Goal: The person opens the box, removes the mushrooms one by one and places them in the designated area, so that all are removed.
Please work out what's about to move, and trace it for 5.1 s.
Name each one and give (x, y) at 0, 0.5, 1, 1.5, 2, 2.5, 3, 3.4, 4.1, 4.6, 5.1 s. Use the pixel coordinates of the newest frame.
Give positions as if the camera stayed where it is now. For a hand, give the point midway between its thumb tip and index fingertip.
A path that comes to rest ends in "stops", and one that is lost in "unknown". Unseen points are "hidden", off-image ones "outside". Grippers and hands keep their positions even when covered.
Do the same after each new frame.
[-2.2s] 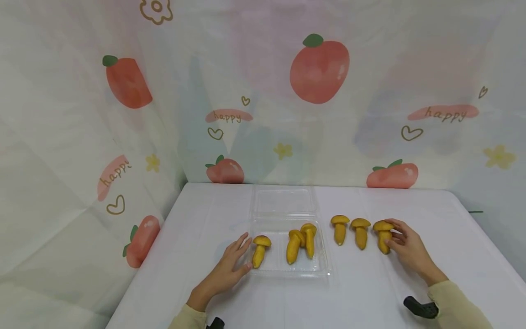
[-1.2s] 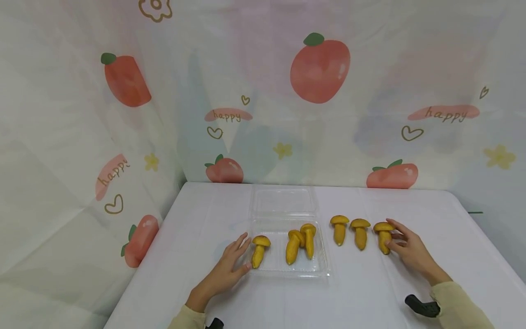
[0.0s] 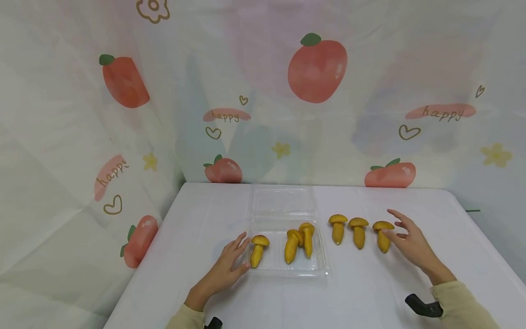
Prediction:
yellow mushroom: (258, 250) (258, 250) (258, 250) (258, 250) (258, 250) (258, 250) (258, 250) (259, 248) (257, 246) (265, 243) (275, 240)
right hand: (392, 219) (364, 229) (342, 232) (314, 238) (289, 242) (277, 239) (271, 240) (272, 238) (268, 239) (272, 236) (284, 234)

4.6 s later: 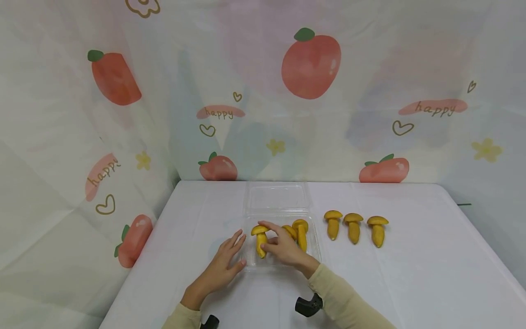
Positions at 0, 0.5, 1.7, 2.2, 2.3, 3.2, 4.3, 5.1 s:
yellow mushroom: (261, 240) (271, 237) (310, 234) (333, 234) (337, 234) (371, 235) (400, 233) (400, 234)
right hand: (268, 233) (280, 231) (316, 227) (339, 227) (343, 227) (376, 227) (408, 227) (409, 228)

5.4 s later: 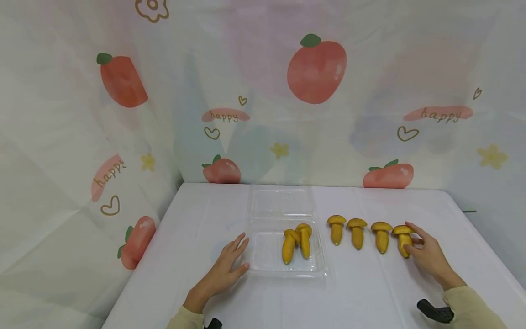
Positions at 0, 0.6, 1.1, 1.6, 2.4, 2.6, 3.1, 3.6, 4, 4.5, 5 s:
right hand: (414, 232) (417, 229) (416, 223) (394, 225) (360, 235) (355, 236) (344, 236) (335, 235) (325, 234) (311, 235) (299, 239)

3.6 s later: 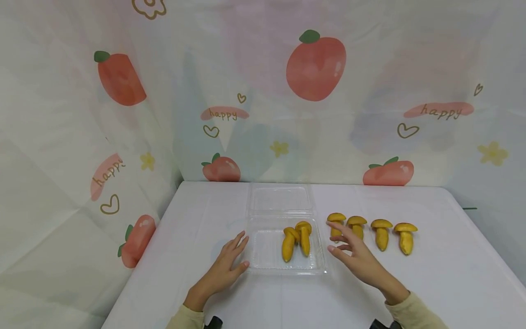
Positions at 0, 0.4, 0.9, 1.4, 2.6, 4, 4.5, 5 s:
yellow mushroom: (288, 243) (288, 243) (288, 243) (289, 243) (290, 235) (318, 227) (334, 227) (356, 230)
right hand: (335, 233) (324, 232) (311, 233) (299, 237) (292, 232) (329, 218) (343, 220) (365, 223)

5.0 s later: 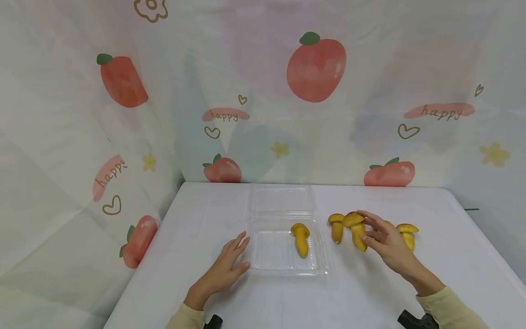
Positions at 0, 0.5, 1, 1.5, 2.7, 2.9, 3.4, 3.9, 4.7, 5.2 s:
yellow mushroom: (357, 230) (378, 233) (399, 235) (420, 238) (432, 243) stops
right hand: (366, 224) (388, 226) (409, 227) (430, 230) (447, 233) (447, 233) (447, 232) (448, 232) (457, 230) (455, 225)

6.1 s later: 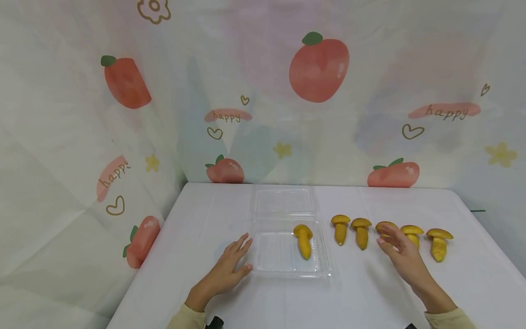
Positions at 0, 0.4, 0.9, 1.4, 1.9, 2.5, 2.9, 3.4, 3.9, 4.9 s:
yellow mushroom: (304, 240) (304, 240) (304, 240) (304, 240) (304, 240) (303, 239) (302, 240) (302, 241) (304, 232) (310, 229)
right hand: (385, 230) (366, 230) (344, 228) (325, 228) (309, 233) (307, 240) (306, 242) (308, 241) (309, 228) (318, 224)

